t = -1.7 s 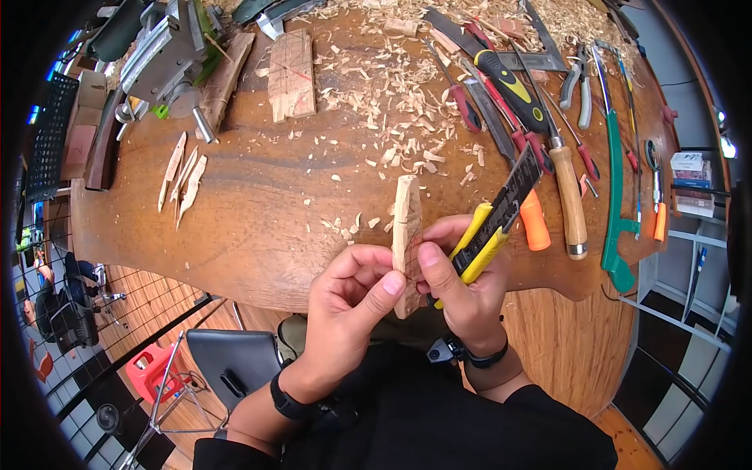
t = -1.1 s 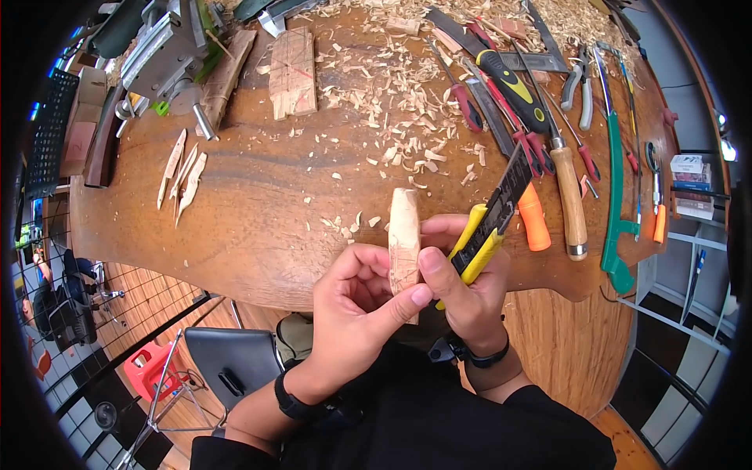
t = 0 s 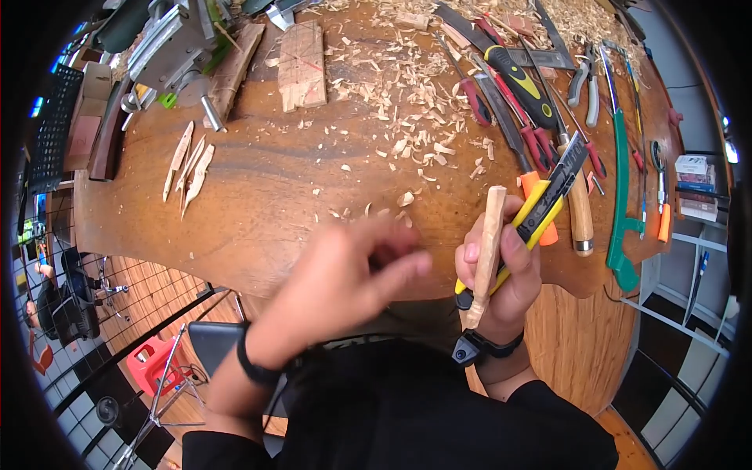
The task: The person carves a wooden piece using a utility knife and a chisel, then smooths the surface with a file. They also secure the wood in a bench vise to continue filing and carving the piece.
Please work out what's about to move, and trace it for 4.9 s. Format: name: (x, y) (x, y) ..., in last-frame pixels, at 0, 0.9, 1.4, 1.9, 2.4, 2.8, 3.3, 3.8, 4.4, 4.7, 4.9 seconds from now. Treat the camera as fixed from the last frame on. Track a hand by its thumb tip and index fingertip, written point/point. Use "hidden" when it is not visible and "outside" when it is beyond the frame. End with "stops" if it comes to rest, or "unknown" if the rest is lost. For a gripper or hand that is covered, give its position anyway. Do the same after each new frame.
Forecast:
small carved wooden piece: (485, 256) (463, 260) (338, 254) (348, 244) (346, 245) (342, 244) (337, 248) (347, 250) (336, 229) (338, 227) (331, 236)
yellow utility knife: (531, 219) (523, 225) (395, 231) (408, 227) (408, 216) (404, 223) (402, 239) (434, 242) (441, 227) (385, 237) (385, 241)
left hand: (420, 258)/(408, 238) (367, 205)/(349, 200) (359, 274)/(351, 222) (364, 269)/(354, 213) (361, 266)/(356, 218) (354, 265)/(343, 221) (356, 271)/(336, 225) (364, 270)/(349, 214) (338, 244)/(326, 197) (333, 250)/(326, 207) (325, 259)/(323, 227)
right hand: (507, 231)/(488, 205) (486, 229)/(475, 209) (351, 231)/(358, 208) (364, 231)/(369, 210) (365, 236)/(364, 216) (368, 241)/(369, 217) (364, 247)/(368, 218) (369, 244)/(369, 217) (397, 243)/(416, 210) (366, 255)/(402, 224) (365, 260)/(401, 243)

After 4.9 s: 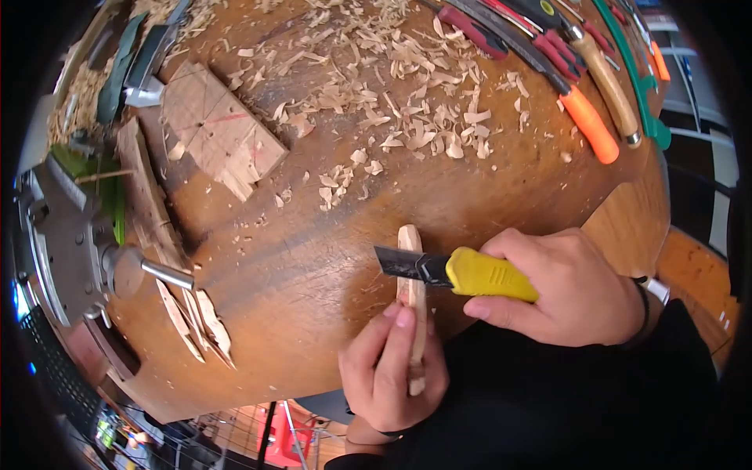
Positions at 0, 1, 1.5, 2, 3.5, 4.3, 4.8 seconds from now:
small carved wooden piece: (412, 303) (434, 342) (429, 327) (435, 314) (441, 315) (428, 307) (415, 309)
yellow utility knife: (476, 273) (503, 299) (491, 305) (514, 298) (498, 287) (505, 297) (497, 302)
left hand: (418, 325)/(403, 308) (466, 405)/(453, 410) (447, 442)/(450, 405) (474, 433)/(466, 402) (519, 392)/(476, 395) (434, 452)/(430, 408) (360, 454)/(402, 415)
right hand: (471, 311)/(493, 262) (504, 334)/(534, 295) (488, 343)/(530, 301) (508, 334)/(545, 304) (496, 321)/(528, 297) (500, 313)/(536, 321) (491, 329)/(524, 321)

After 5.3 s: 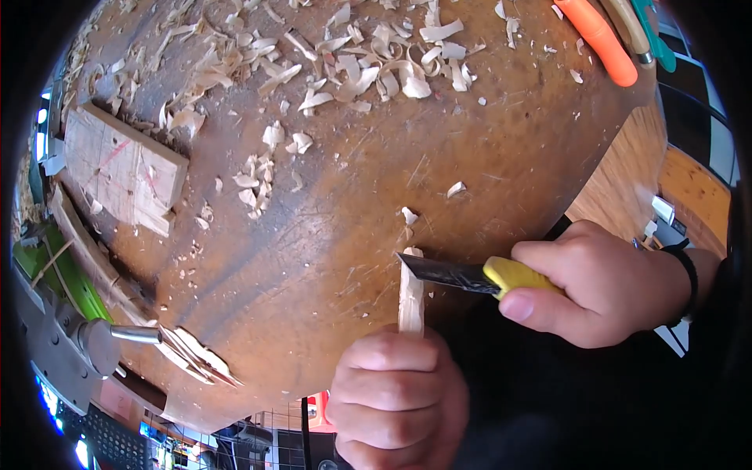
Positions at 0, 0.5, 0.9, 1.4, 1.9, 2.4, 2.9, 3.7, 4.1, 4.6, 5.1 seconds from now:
small carved wooden piece: (411, 310) (421, 306) (430, 307) (431, 306) (434, 306) (443, 301) (435, 302) (418, 329) (359, 358) (371, 344) (468, 301)
yellow utility knife: (505, 277) (505, 267) (519, 275) (510, 267) (528, 268) (523, 254) (531, 253) (493, 258) (480, 254) (504, 229) (493, 167)
left hand: (421, 467)/(427, 429) outside/(466, 423) (519, 423)/(471, 415) (535, 416)/(485, 405) (538, 409)/(488, 408) (543, 401)/(485, 411) (539, 400)/(484, 414) outside/(452, 423) outside/(349, 435) (265, 429)/(341, 433) (441, 370)/(453, 288)
right hand: (505, 315)/(541, 296) (503, 308)/(541, 291) (517, 314)/(552, 288) (510, 314)/(551, 281) (518, 317)/(570, 283) (496, 310)/(555, 267) (507, 301)/(546, 278) (486, 302)/(535, 296) (504, 302)/(545, 293) (530, 321)/(515, 301) (508, 304)/(452, 238)

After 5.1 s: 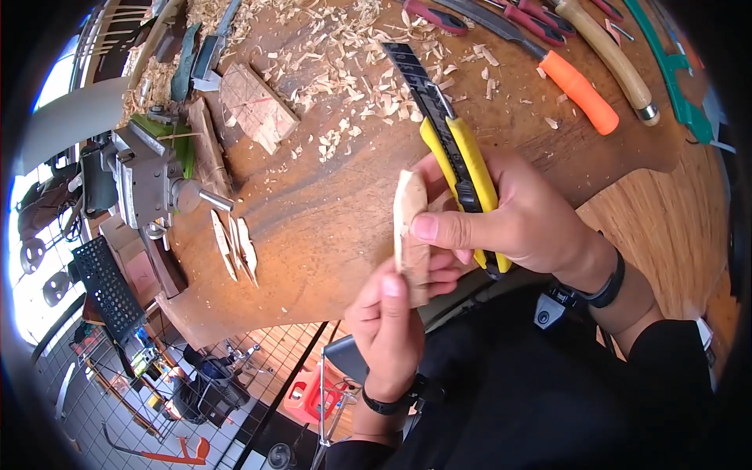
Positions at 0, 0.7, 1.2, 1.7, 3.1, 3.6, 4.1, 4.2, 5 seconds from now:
small carved wooden piece: (411, 237) (417, 243) (390, 240) (376, 207) (381, 206) (375, 198) (368, 192) (366, 194) (360, 195)
yellow utility knife: (458, 170) (452, 170) (426, 136) (410, 92) (446, 98) stops
narrow chisel with orange handle: (542, 55) (542, 55) (542, 55) (542, 55) (499, 238) (453, 247) (451, 249) (452, 250) (441, 242)
left hand: (382, 282)/(417, 243) (427, 271)/(447, 249) (388, 257)/(403, 218) (384, 243)/(356, 207) (418, 243)/(361, 215) (405, 234)/(345, 197) (398, 235)/(341, 196) stops
right hand: (419, 227)/(409, 192) (416, 229)/(405, 206) (448, 170)/(431, 94) (431, 123)/(421, 69) (504, 275)/(508, 242) (473, 303)/(451, 255) (464, 300)/(434, 251) (465, 300)/(436, 253) (455, 296)/(433, 253)

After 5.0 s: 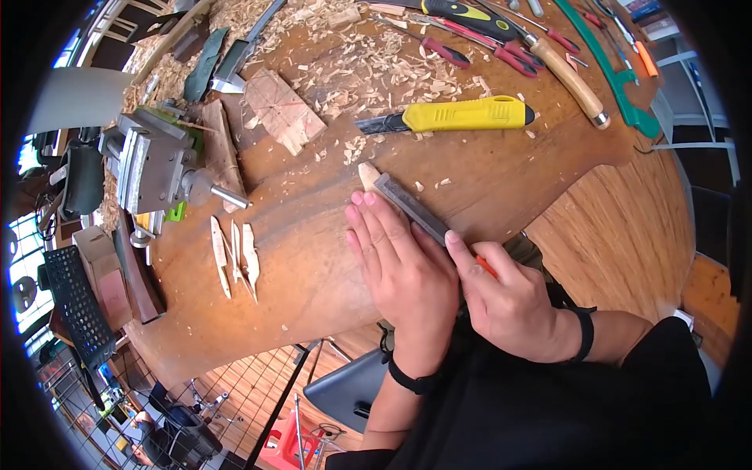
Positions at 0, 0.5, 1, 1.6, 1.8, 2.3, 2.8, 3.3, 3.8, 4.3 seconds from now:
small carved wooden piece: (381, 194) (388, 195) (389, 195) (387, 197) (386, 196) (388, 195) (388, 197) (393, 211) stops
narrow chisel with orange handle: (449, 237) (469, 213) (505, 99) (526, 101) stops
wide chisel with orange handle: (636, 42) (636, 42) (636, 42) (636, 42) (636, 42) (634, 38) (653, 84) (516, 270) (465, 291) (478, 289)
left hand: (415, 229)/(368, 193) (414, 224)/(373, 190) (417, 226)/(376, 190) (415, 225)/(374, 189) (418, 226)/(375, 189) (416, 226)/(374, 191) (412, 227)/(369, 195) (400, 264)/(363, 223) (399, 344)/(390, 271) (357, 317)/(428, 266)
right hand: (470, 279)/(454, 234) (508, 245)/(496, 200) (546, 122)/(538, 100) (583, 101)/(582, 82) (641, 56)/(641, 52) (640, 56)/(646, 58) (683, 126)/(656, 115) (588, 295)/(542, 293) (523, 298)/(532, 257) (520, 294)/(528, 255)

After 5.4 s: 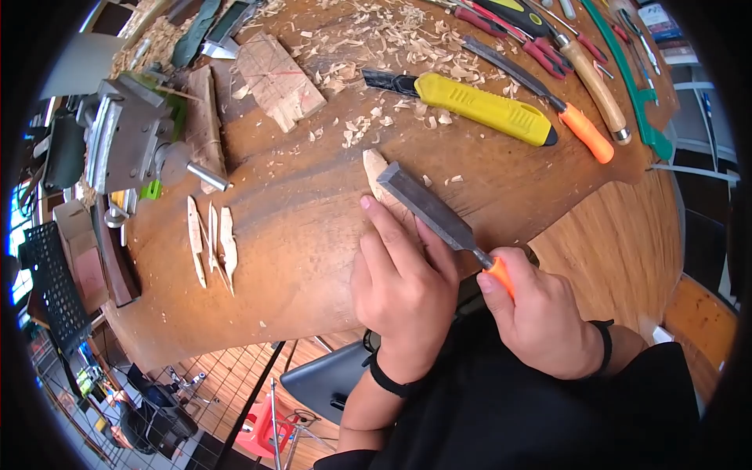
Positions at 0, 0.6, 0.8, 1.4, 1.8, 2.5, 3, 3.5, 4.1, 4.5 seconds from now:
small carved wooden piece: (389, 194) (381, 191) (376, 191) (375, 193) (385, 195) (394, 196) (368, 200) (367, 213) stops
wide chisel with orange handle: (456, 234) (454, 238) (447, 236) (457, 243) (445, 243) (429, 191) (407, 152) (400, 147) (389, 135) (383, 123)
metal bench vise with crank: (127, 135) (127, 135) (127, 135) (127, 135) (127, 135) (127, 135) (127, 135) (127, 132) (104, 143) (110, 141)
left hand: (416, 223)/(364, 195) (411, 237)/(362, 195) (415, 240)/(364, 195) (415, 234)/(359, 199) (416, 228)/(359, 202) (417, 231)/(365, 205) (381, 235)/(345, 222) (222, 173)/(225, 200) (166, 192)/(207, 198) (196, 144)/(239, 161)
right hand: (478, 285)/(497, 261) (469, 286)/(496, 284) (462, 282)/(489, 279) (462, 276)/(481, 283) (463, 274)/(488, 273) (468, 199)/(469, 226) (458, 180)/(457, 199) (455, 182)/(458, 202) (452, 182)/(456, 199) (451, 177)/(457, 196)

